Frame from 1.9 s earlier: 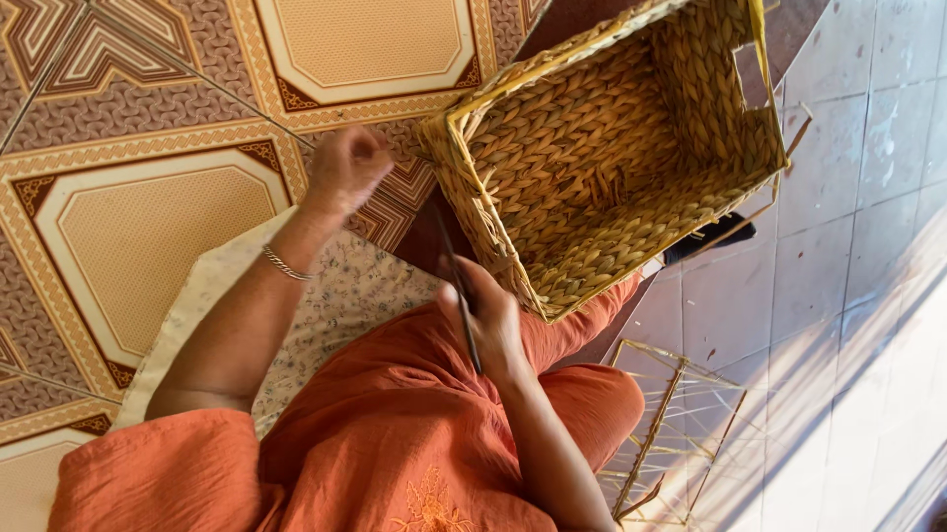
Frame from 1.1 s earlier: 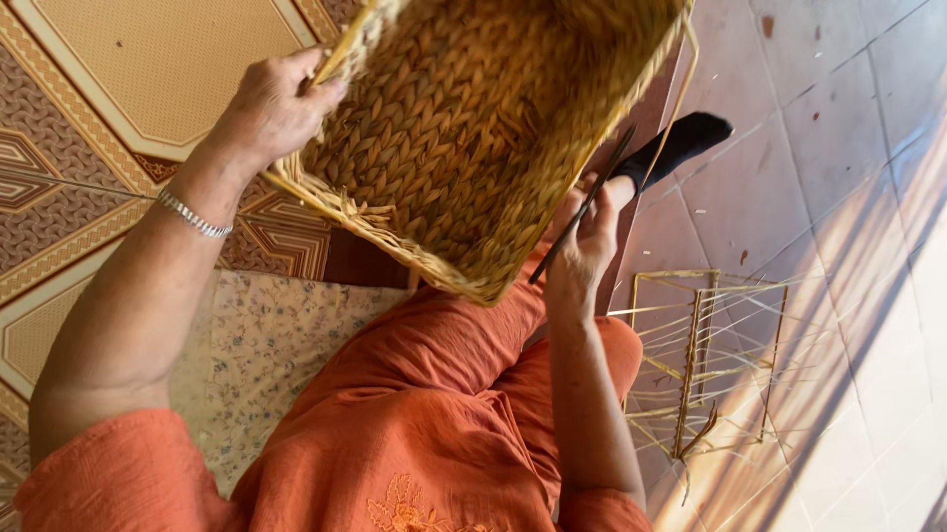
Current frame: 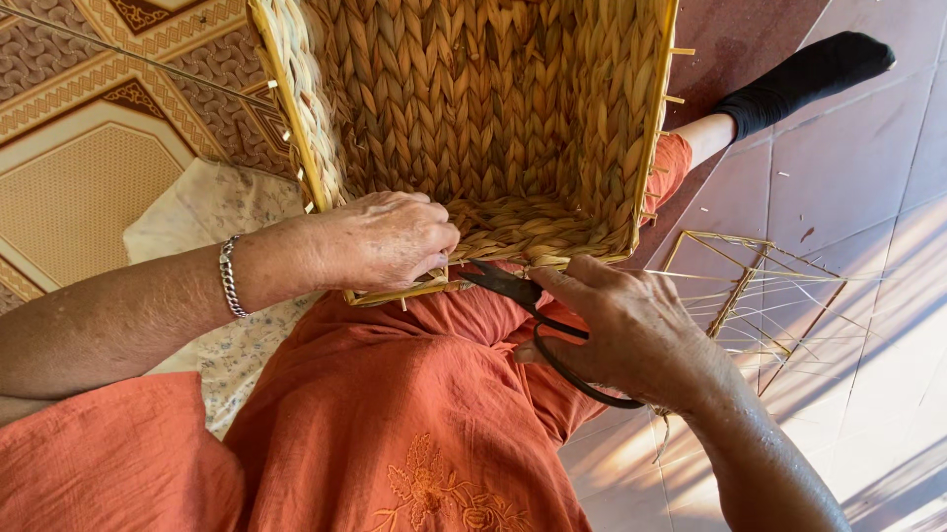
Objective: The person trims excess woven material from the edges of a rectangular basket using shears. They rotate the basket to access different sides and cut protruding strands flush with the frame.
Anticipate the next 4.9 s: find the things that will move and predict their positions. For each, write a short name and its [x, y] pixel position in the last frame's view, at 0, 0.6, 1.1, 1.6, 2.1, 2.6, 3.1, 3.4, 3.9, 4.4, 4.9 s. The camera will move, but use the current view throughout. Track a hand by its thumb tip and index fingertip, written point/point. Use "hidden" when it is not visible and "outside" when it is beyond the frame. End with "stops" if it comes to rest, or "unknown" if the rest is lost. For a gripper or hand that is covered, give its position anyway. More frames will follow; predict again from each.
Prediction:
rectangular woven basket: [466, 133] [474, 136] [478, 136] [480, 138] [493, 136] [496, 139] [493, 138] [484, 150] stops
black metal shears: [539, 313] [523, 305] [514, 305] [515, 310] [479, 311] [472, 314] [553, 275] [542, 294] [498, 294] [494, 289] [561, 289]
left hand: [443, 262]/[440, 257] [444, 258]/[440, 257] [455, 263]/[452, 259] [444, 231]/[443, 231] [369, 279]/[364, 273] [382, 273]/[385, 273] [411, 222]/[403, 222] [443, 245]/[439, 242] [427, 254]/[430, 250] [426, 246]/[437, 237] [447, 254]/[453, 241]
right hand: [540, 347]/[536, 262] [510, 352]/[513, 260] [494, 350]/[496, 263] [503, 335]/[510, 269] [467, 368]/[460, 267] [455, 357]/[476, 281] [539, 316]/[542, 228] [535, 320]/[530, 252] [488, 309]/[502, 263] [481, 300]/[500, 269] [544, 329]/[559, 243]

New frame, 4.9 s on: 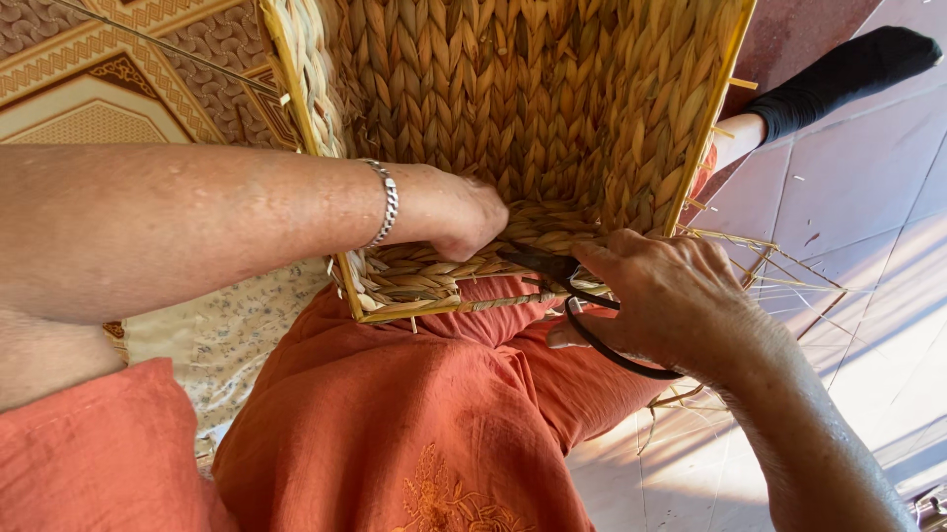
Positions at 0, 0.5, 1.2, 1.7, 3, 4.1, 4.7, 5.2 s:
rectangular woven basket: [500, 140] [510, 138] [512, 139] [511, 136] [500, 135] [509, 130] [506, 122] [496, 129]
black metal shears: [577, 296] [524, 282] [509, 283] [505, 279] [556, 274] [556, 268] [531, 262] [521, 260]
left hand: [456, 242]/[463, 227] [438, 224]/[433, 212] [463, 229]/[458, 216] [458, 211]/[444, 199] [484, 226]/[477, 212] [428, 223]/[437, 209] [461, 229]/[454, 226] [400, 231]/[384, 229]
right hand: [557, 337]/[578, 246] [511, 307]/[531, 257] [502, 297]/[516, 270] [501, 286]/[516, 272] [553, 298]/[571, 251] [553, 289]/[558, 230] [519, 283]/[517, 237] [510, 286]/[521, 242]

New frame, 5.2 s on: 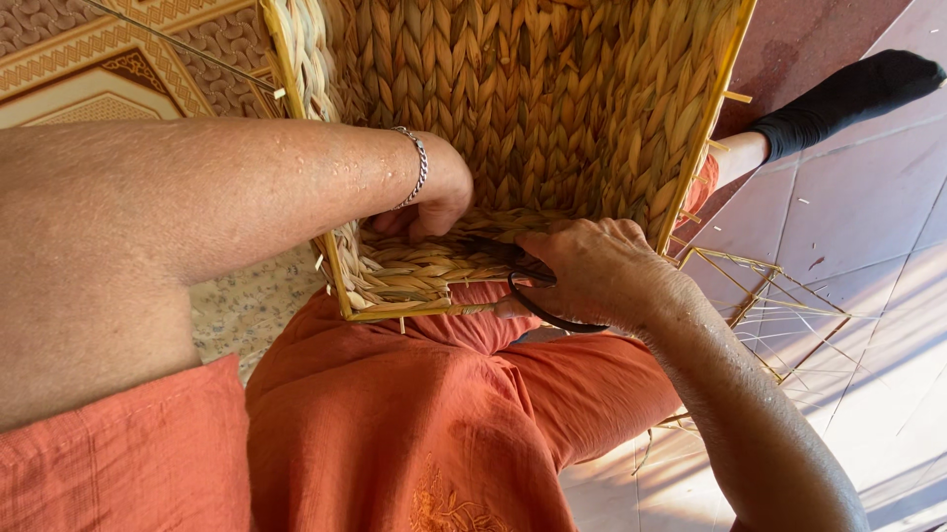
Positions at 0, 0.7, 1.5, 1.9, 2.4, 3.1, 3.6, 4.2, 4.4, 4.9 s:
rectangular woven basket: [503, 140] [504, 138] [512, 135] [515, 139] [512, 137] [466, 135] [461, 137] [481, 125] [485, 131] [492, 126]
black metal shears: [522, 270] [498, 268] [480, 265] [457, 266] [547, 275] [544, 277] [547, 277] [488, 237] [475, 236] [454, 230]
left hand: [404, 238]/[389, 235] [388, 217]/[377, 218] [401, 231]/[388, 227] [413, 227]/[401, 221] [419, 208]/[408, 202] [397, 209]/[385, 203] [393, 211]/[382, 206] [406, 213]/[395, 209] stops
right hand: [511, 296]/[523, 253] [484, 294]/[480, 240] [472, 297]/[465, 245] [457, 281]/[450, 253] [547, 285]/[556, 241] [538, 289]/[565, 259] [547, 289]/[565, 245] [484, 256]/[481, 210] [462, 266]/[460, 218] [441, 264]/[442, 214]

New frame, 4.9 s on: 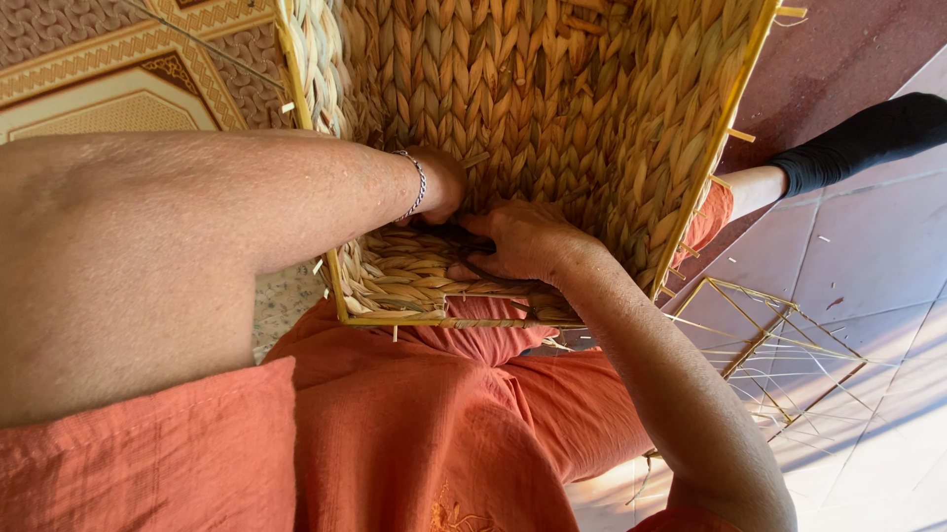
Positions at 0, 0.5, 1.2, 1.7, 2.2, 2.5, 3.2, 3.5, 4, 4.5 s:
rectangular woven basket: [515, 145] [532, 149] [531, 149] [498, 130] [482, 75] [495, 5] [604, 221] [608, 135] [664, 218] [643, 124]
black metal shears: [471, 244] [449, 236] [476, 230] [703, 372] [617, 336] [558, 334] [551, 442] [551, 442] [551, 442] [530, 360]
left hand: [423, 223]/[412, 218] [427, 216]/[417, 209] [444, 192]/[434, 186] [499, 129]/[480, 124] [502, 236]/[510, 223] [525, 174]/[529, 172] [626, 284]/[690, 287] [724, 170]/[788, 188] [659, 292]/[706, 310] [677, 149]/[755, 119]
right hand: [454, 277]/[459, 227] [432, 266]/[451, 237] [468, 254]/[492, 243] [673, 359]/[695, 310] [593, 311]/[618, 284] [537, 341]/[569, 313] [643, 351]/[706, 369] [764, 257]/[935, 259] [709, 295]/[754, 319] [520, 347]/[544, 336]

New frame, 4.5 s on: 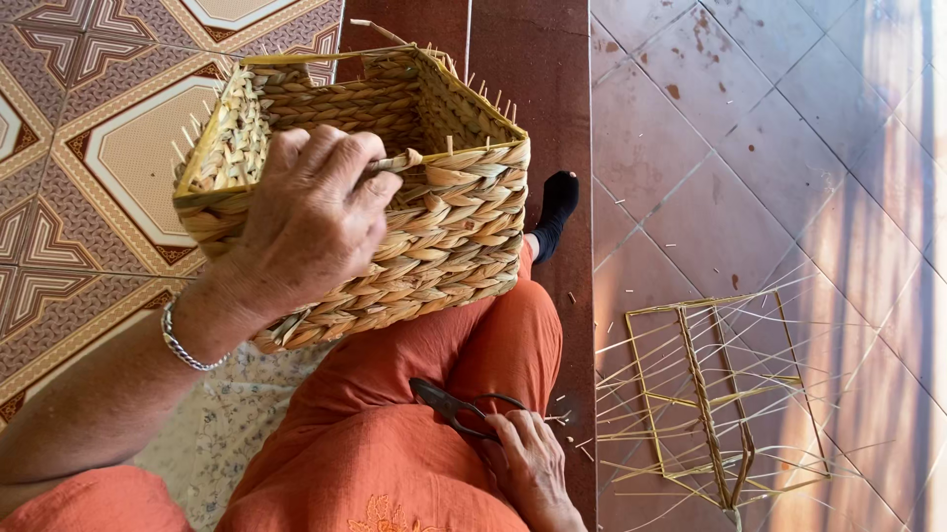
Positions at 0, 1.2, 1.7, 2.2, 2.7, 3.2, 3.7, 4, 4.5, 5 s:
black metal shears: [466, 411] [476, 286] [476, 284] [468, 315] [507, 315] [501, 296] [536, 340] [508, 349] [460, 343] [457, 336]
left hand: [390, 198]/[394, 171] [424, 205]/[418, 199] [427, 210]/[419, 200] [416, 220]/[407, 215] [431, 248]/[429, 231] [410, 230]/[420, 204] [371, 191]/[375, 193] [377, 159]/[377, 159] [403, 227]/[404, 162] [405, 233]/[404, 165]
right hand: [485, 442]/[491, 412] [484, 281]/[452, 278] [493, 280]/[453, 272] [463, 319]/[452, 291] [487, 328]/[511, 289] [478, 311]/[491, 269] [506, 348]/[534, 296] [492, 361]/[508, 308] [463, 362]/[457, 316] [457, 356]/[448, 306]

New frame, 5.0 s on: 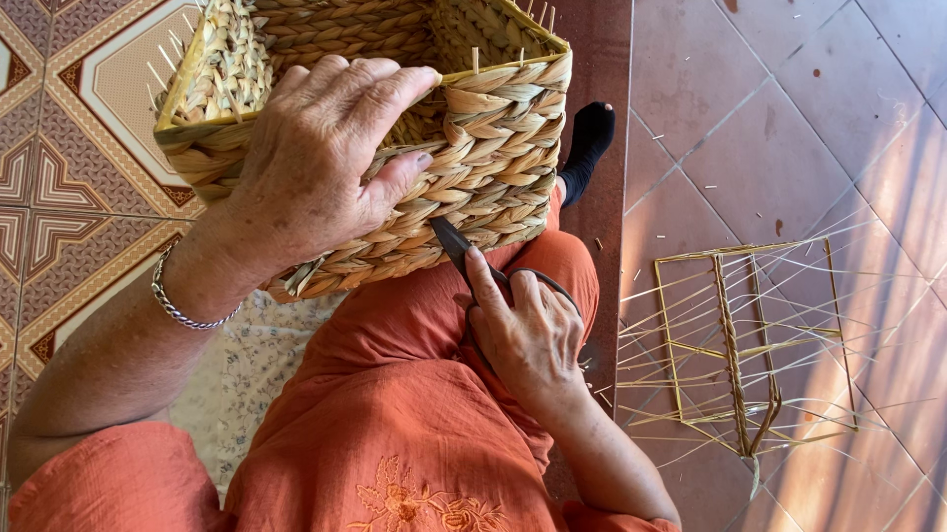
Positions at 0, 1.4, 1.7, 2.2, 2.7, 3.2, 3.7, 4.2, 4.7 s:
rectangular woven basket: [373, 126] [410, 110] [412, 112] [417, 109] [407, 110] [400, 115] [387, 110] [387, 110] [375, 116]
black metal shears: [479, 281] [411, 305] [408, 301] [406, 304] [415, 303] [407, 302] [405, 326] [440, 335] [488, 324]
left hand: [421, 164]/[419, 78] [329, 268]/[311, 272] [336, 277]/[317, 279] [337, 302]/[326, 312] [339, 265]/[315, 262] [325, 277]/[317, 278] [332, 326]/[322, 338] [308, 266]/[254, 234] [304, 221]/[287, 225]
right hand: [479, 301]/[470, 248] [419, 312]/[398, 291] [414, 309]/[393, 285] [404, 317]/[393, 279] [422, 313]/[400, 278] [414, 311]/[391, 280] [408, 363]/[400, 296] [430, 372]/[427, 301] [466, 350]/[468, 292]

